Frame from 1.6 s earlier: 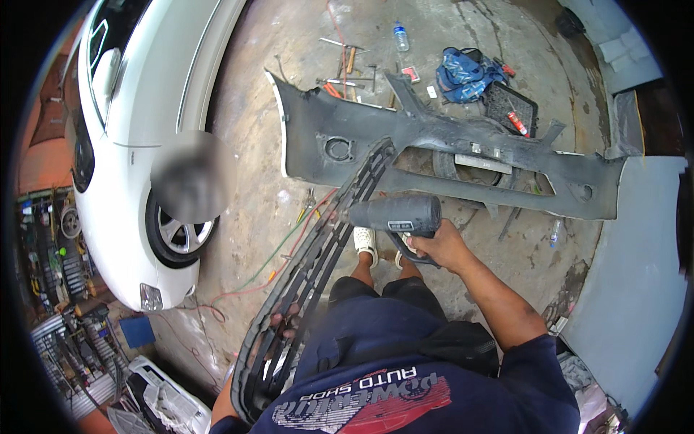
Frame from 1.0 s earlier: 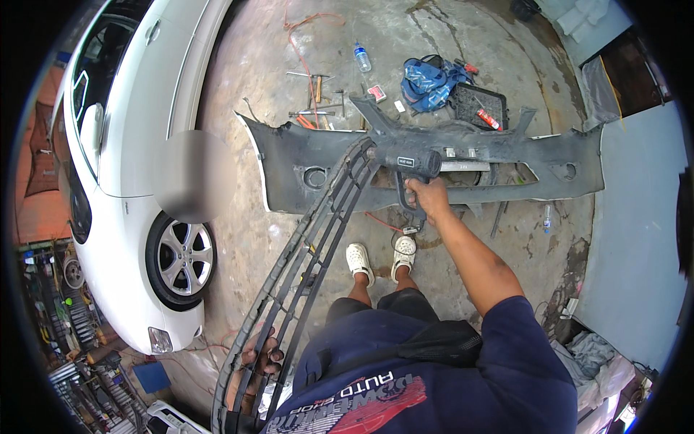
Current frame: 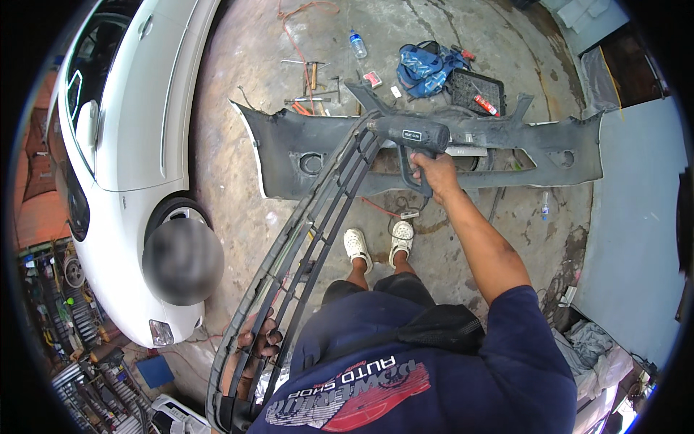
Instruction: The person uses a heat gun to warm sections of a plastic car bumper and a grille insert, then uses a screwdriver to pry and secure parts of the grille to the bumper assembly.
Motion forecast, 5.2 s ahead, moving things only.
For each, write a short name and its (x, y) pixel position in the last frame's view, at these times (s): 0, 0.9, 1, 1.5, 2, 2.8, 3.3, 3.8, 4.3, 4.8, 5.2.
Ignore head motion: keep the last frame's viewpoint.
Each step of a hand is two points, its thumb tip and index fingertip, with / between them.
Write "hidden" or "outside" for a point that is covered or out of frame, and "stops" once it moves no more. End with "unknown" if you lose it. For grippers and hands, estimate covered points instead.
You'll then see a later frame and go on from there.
dark gray heat gun: (415, 136) (368, 207) (364, 211) (340, 258) (379, 194) (431, 123) (438, 117) (406, 173) (374, 239) (399, 183) (437, 120)
black plastic grille insert: (299, 252) (281, 265) (280, 265) (275, 258) (282, 258) (288, 252) (292, 247) (286, 244) (280, 247) stops
left hand: (262, 317)/(275, 296) (258, 301)/(273, 276) (258, 301)/(273, 275) (257, 299)/(271, 272) (258, 309)/(272, 283) (260, 313)/(276, 290) (257, 320)/(275, 300) (252, 308)/(271, 290) (253, 301)/(270, 282) (251, 303)/(271, 286) (248, 314)/(273, 287)
right hand: (412, 157)/(413, 159) (381, 234)/(381, 222) (379, 238)/(378, 225) (363, 290)/(359, 256) (393, 227)/(393, 207) (431, 152)/(434, 149) (438, 151)/(442, 145) (413, 212)/(418, 197) (391, 283)/(393, 244) (409, 224)/(414, 196) (438, 154)/(441, 148)

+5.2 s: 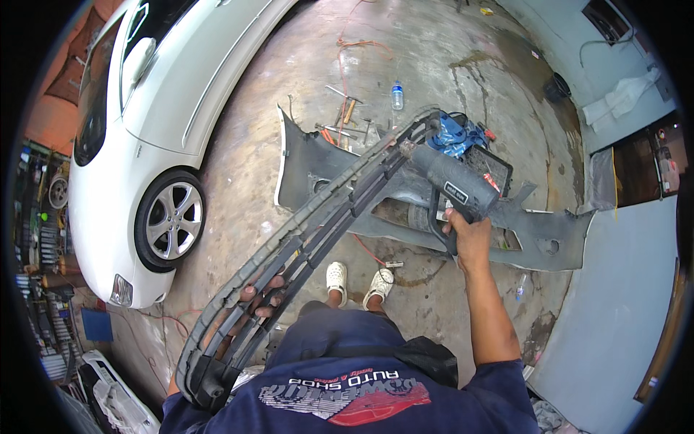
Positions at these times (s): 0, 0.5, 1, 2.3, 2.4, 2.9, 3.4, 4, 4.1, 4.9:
dark gray heat gun: (455, 183) (452, 202) (457, 199) (440, 181) (443, 184) (440, 187) (448, 189) (441, 191) stops
black plastic grille insert: (304, 239) (315, 226) (324, 207) (390, 111) (394, 116) (401, 118) (398, 121) (387, 127) stops
left hand: (253, 291)/(279, 276) (244, 285)/(277, 261) (243, 285)/(277, 259) (359, 196)/(348, 171) (362, 212)/(358, 186) (336, 251)/(374, 243) (363, 222)/(362, 193) (347, 224)/(348, 187) (346, 228)/(351, 180) (353, 237)/(368, 181)
right hand: (448, 210)/(452, 206) (446, 228)/(449, 223) (448, 218)/(447, 218) (389, 208)/(401, 195) (390, 213)/(399, 200) (388, 225)/(385, 206) (393, 221)/(400, 208) (385, 227)/(395, 213) (384, 229)/(392, 217) (388, 219)/(392, 209)

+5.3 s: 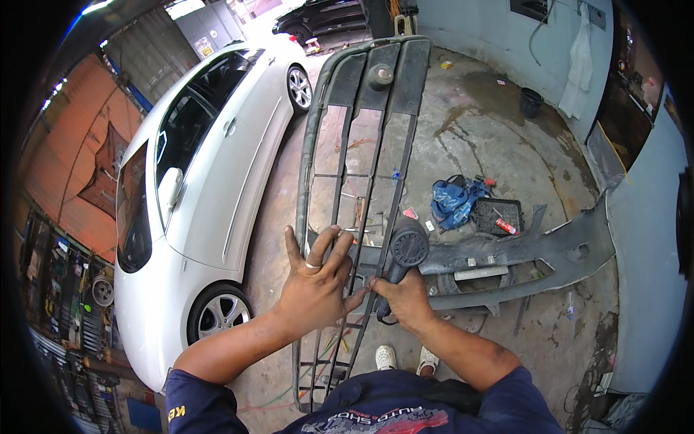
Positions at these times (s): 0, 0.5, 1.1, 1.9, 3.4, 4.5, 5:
dark gray heat gun: (407, 247) (404, 254) (410, 254) (418, 255) (477, 217) (490, 199) (483, 210)
black plastic grille insert: (352, 212) (351, 218) (353, 221) (356, 239) (340, 259) (362, 248) (343, 271)
left hand: (356, 289)/(343, 268) (347, 298)/(336, 294) (337, 281)/(344, 244) (332, 299)/(340, 277) (323, 339)/(319, 337) (334, 365)/(319, 346) (327, 360)/(305, 343)
right hand: (374, 280)/(377, 271) (373, 293)/(370, 280) (374, 291)/(379, 282) (380, 291)/(381, 283) (467, 271)/(469, 249) (477, 243)/(483, 227) (483, 252)/(486, 234)

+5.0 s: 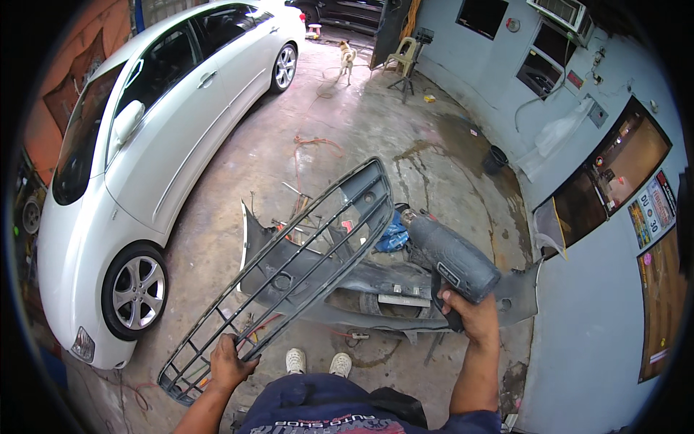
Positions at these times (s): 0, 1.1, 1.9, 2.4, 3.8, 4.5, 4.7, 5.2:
dark gray heat gun: (452, 258) (458, 262) (470, 239) (461, 242) (479, 222) (479, 240) stops
black plastic grille insert: (286, 273) (290, 264) (290, 258) (284, 251) (316, 289) (328, 259) (324, 254) (317, 250)
left hand: (255, 361)/(235, 340) (248, 361)/(229, 345) (249, 366)/(230, 350) (248, 367)/(248, 352) (265, 364)/(272, 356) (251, 361)/(261, 352) (246, 359)/(257, 351) (241, 353)/(252, 345)
right hand: (444, 294)/(449, 279) (445, 299)/(451, 279) (457, 281)/(461, 260) (451, 287)/(454, 262) (470, 273)/(480, 245) (465, 276)/(469, 259) stops

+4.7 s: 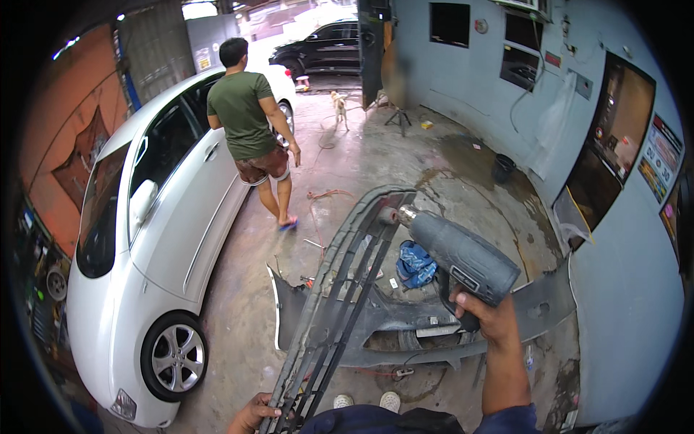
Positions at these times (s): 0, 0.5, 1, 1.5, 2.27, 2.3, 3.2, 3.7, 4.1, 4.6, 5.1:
dark gray heat gun: (463, 257) (468, 254) (471, 264) (472, 274) (410, 352) (409, 356) (395, 366) (402, 346) (378, 340) (369, 327) (402, 274)
black plastic grille insert: (334, 304) (327, 301) (321, 296) (293, 292) (173, 308) (174, 309) (175, 313) (173, 315) (150, 299) (156, 267) (262, 237)
left hand: (278, 412)/(288, 405) (272, 408)/(283, 400) (272, 408)/(282, 399) (253, 401)/(262, 384) (117, 303)/(123, 294) (116, 303)/(121, 294) (114, 312)/(119, 303) (135, 320)/(143, 314) (177, 328)/(185, 320) (228, 337)/(235, 330) (285, 362)/(282, 351)
right hand: (458, 296)/(460, 275) (460, 291)/(463, 273) (461, 299)/(466, 278) (464, 309)/(466, 291) (425, 385)/(432, 357) (423, 387)/(428, 359) (408, 400)/(406, 371) (415, 381)/(425, 346) (392, 379)/(404, 338) (378, 365)/(378, 327) (397, 334)/(397, 303)

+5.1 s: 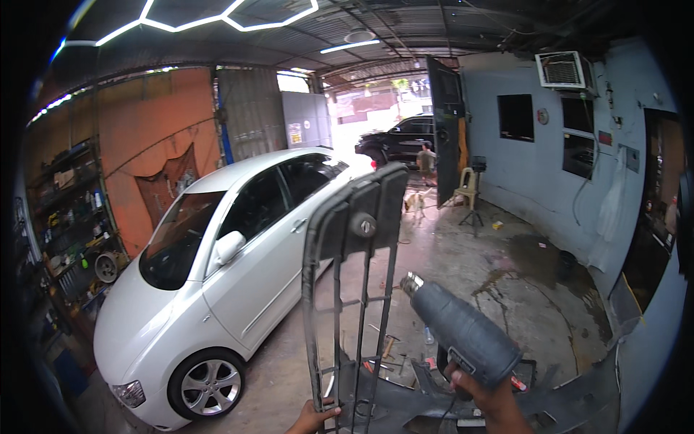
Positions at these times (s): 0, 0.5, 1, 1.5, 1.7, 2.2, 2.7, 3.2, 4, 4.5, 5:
dark gray heat gun: (464, 334) (481, 337) (488, 340) (510, 335) (501, 342) (518, 337) (520, 354) (519, 368) (536, 353) (543, 358) (547, 363)
black plastic grille insert: (349, 304) (378, 327) (386, 332) (386, 341) (383, 341) (402, 347) (398, 349) (387, 389) (376, 403) (396, 395) (419, 388)
left hand: (339, 409)/(337, 401) (344, 423)/(345, 418) (346, 421)/(343, 419) (351, 419)/(348, 415) (355, 419)/(351, 408) (361, 424)/(350, 408) (357, 430)/(342, 416) outside/(340, 426) outside/(348, 430) outside/(354, 431) outside
right hand: (453, 378)/(457, 356) (468, 383)/(473, 357) (466, 383)/(471, 365) (483, 379)/(492, 359) (483, 382)/(490, 363) (502, 381)/(508, 365) (500, 390)/(511, 375) (507, 395)/(517, 389) (532, 381)/(534, 380) (536, 387)/(540, 382) (540, 391)/(546, 388)

